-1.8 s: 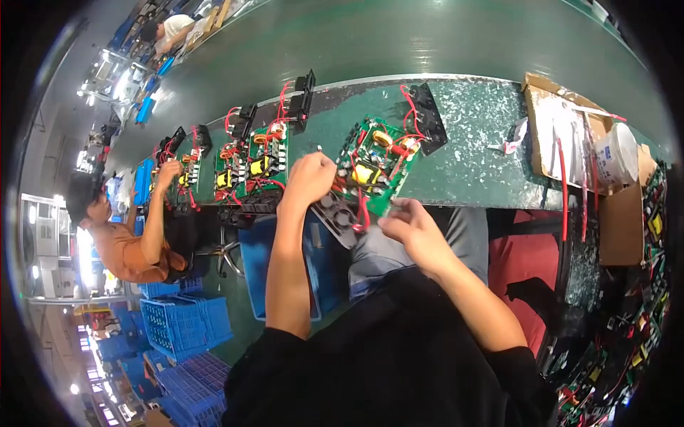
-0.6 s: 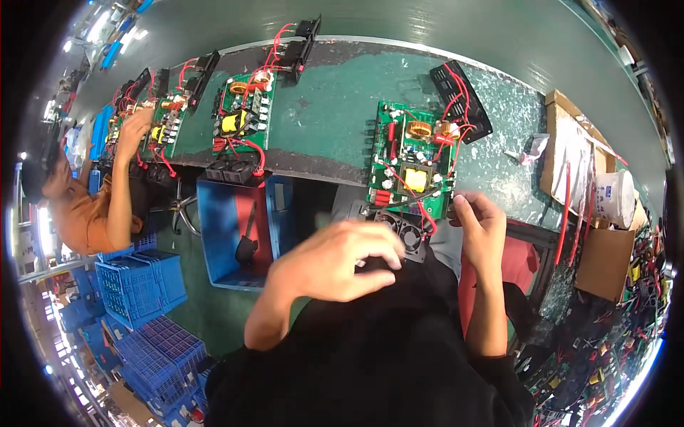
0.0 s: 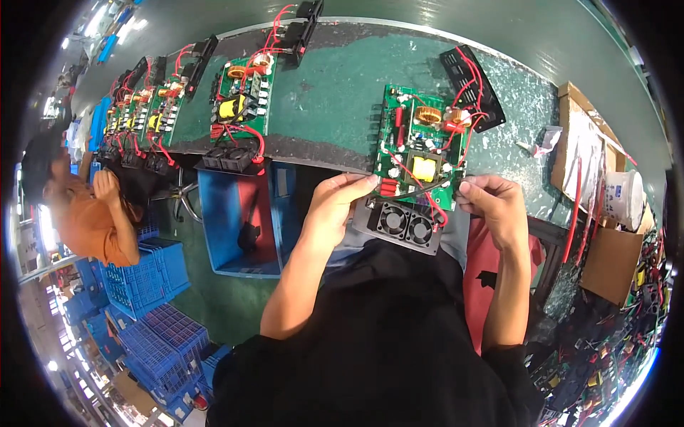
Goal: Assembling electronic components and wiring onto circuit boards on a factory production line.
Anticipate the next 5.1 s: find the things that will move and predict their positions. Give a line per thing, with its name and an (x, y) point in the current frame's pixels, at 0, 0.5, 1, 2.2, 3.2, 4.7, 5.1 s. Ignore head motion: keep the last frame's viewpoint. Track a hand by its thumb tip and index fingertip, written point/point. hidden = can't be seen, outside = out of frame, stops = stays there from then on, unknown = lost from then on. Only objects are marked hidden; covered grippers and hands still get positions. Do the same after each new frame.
red-handled brush with white paste on its tip: (576, 208) (576, 208) (576, 208) (576, 208) (576, 208) (612, 169) (599, 213)
left hand: (373, 177)/(376, 178) (375, 167)/(382, 169) (375, 162)/(385, 170) (376, 141)/(397, 154) (373, 157)/(389, 161) (350, 187)/(351, 181) (347, 191)/(348, 185)
right hand: (466, 182)/(465, 184) (472, 172)/(469, 173) (468, 168)/(470, 170) (469, 148)/(469, 155) (460, 175)/(462, 168) (613, 218)/(614, 213) (609, 239)/(609, 234)

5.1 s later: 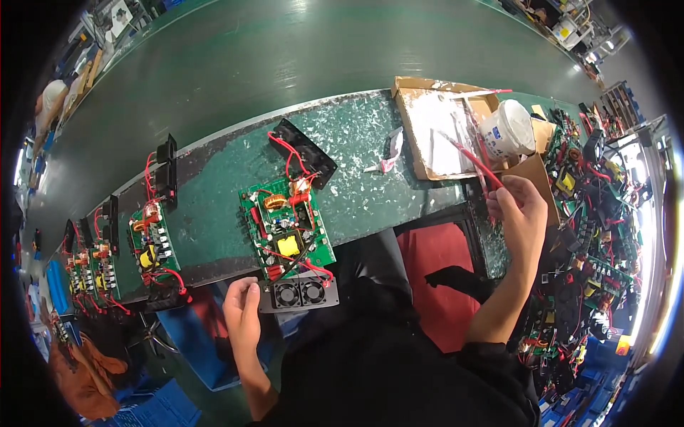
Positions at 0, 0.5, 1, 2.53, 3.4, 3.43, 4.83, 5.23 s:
red-handled brush with white paste on its tip: (483, 169) (494, 154) (515, 164) (486, 214) (401, 226) (401, 226) (402, 232) (408, 238)
left hand: (256, 285)/(256, 279) (267, 280)/(263, 275) (270, 262)/(278, 265) (256, 271)/(262, 270) stops
right hand: (504, 184)/(503, 179) (489, 145)/(490, 148) (507, 159)/(511, 155) (485, 213)/(483, 206) (406, 222)/(400, 217) (406, 223)/(400, 218) (408, 229)/(403, 224) (413, 235)/(407, 229)

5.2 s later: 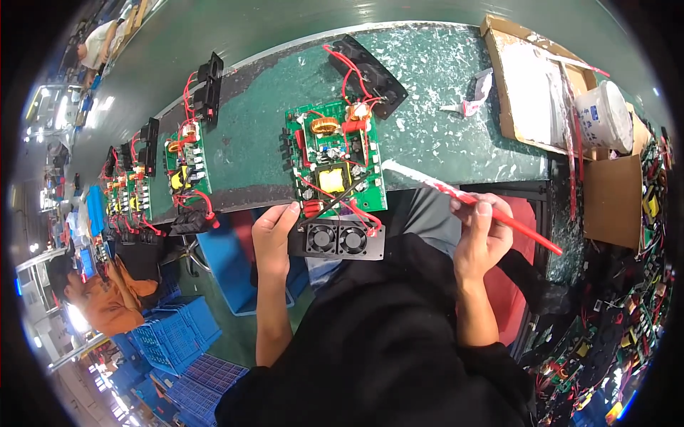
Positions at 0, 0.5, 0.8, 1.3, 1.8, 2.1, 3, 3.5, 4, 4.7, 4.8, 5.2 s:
red-handled brush with white paste on its tip: (477, 204) (476, 205) (478, 209) (478, 216) (519, 198) (521, 198) (336, 159) (323, 159) (324, 144) (310, 134) (311, 129) (309, 114)
left hand: (296, 205)/(305, 203) (296, 205)/(304, 202) (296, 206)/(304, 204) (297, 204)/(305, 204) (303, 204)/(300, 184) (315, 195)/(317, 185) (327, 234)/(318, 229) stops
right hand: (485, 203)/(479, 194) (484, 205)/(477, 195) (492, 211)/(485, 201) (484, 213)/(479, 204) (535, 207)/(526, 195) (540, 208)/(531, 196) (321, 182)/(308, 161) (306, 182)/(300, 157) (309, 167)/(296, 145) (296, 155)/(280, 138) (299, 155)/(282, 136) (293, 143)/(281, 120)

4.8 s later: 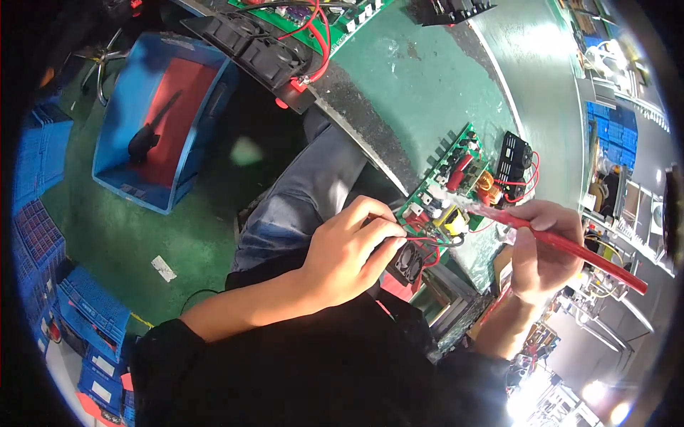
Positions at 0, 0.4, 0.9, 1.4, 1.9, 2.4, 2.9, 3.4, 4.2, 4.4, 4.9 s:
red-handled brush with white paste on its tip: (540, 233) (548, 229) (541, 222) (548, 225) (524, 287) (506, 274) stops
left hand: (399, 240)/(401, 231) (401, 239)/(402, 230) (400, 238)/(400, 230) (399, 240)/(399, 230) (391, 231)/(395, 212) (406, 217)/(411, 209) (408, 206)/(418, 202) (423, 223)/(411, 219) (423, 223)/(444, 213) (430, 222)/(448, 208) (435, 272)/(437, 254)
right hand: (520, 228)/(539, 220) (532, 226)/(550, 218) (523, 216)/(540, 207) (541, 218)/(555, 215) (535, 277)/(543, 269) (419, 264)/(431, 260) (413, 228)/(433, 219) (415, 227)/(431, 229) (425, 240)/(436, 242) (429, 245)/(436, 231) (424, 269)/(423, 259)

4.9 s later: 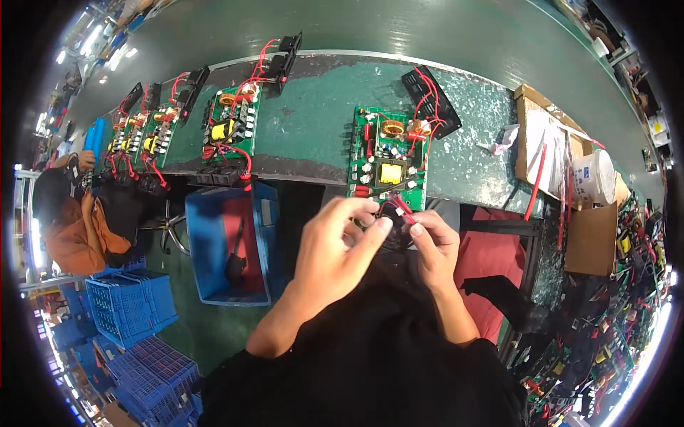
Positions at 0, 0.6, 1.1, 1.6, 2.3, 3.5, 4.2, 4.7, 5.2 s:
left hand: (385, 221)/(379, 207) (375, 212)/(374, 194) (388, 228)/(390, 221) (386, 223)/(389, 221) (356, 211)/(354, 191) (362, 222)/(358, 197) (364, 225)/(361, 199) (364, 235)/(363, 204) (363, 237)/(365, 211)
right hand: (415, 229)/(410, 222) (418, 232)/(413, 228) (404, 234)/(407, 222) (394, 229)/(403, 220) (402, 202)/(405, 200) (404, 204)/(405, 205) (409, 206)/(406, 202) (414, 215)/(409, 198) (410, 220)/(411, 205)

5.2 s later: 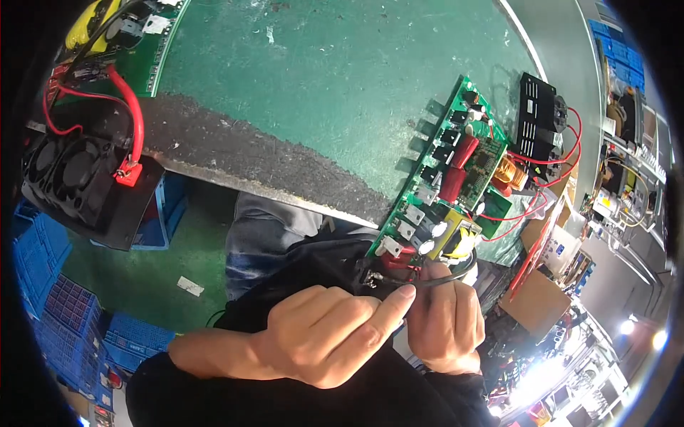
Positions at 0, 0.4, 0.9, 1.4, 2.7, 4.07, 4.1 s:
left hand: (372, 308)/(398, 289) (377, 309)/(402, 294) (383, 310)/(405, 295) (380, 314)/(401, 293) (383, 317)/(397, 304) (402, 328)/(411, 321) (392, 316)/(401, 308)
right hand: (427, 276)/(440, 264) (429, 278)/(437, 267) (431, 277)/(440, 262) (433, 281)/(441, 266) (421, 280)/(430, 262) (413, 329)/(428, 323) (420, 318)/(434, 317)

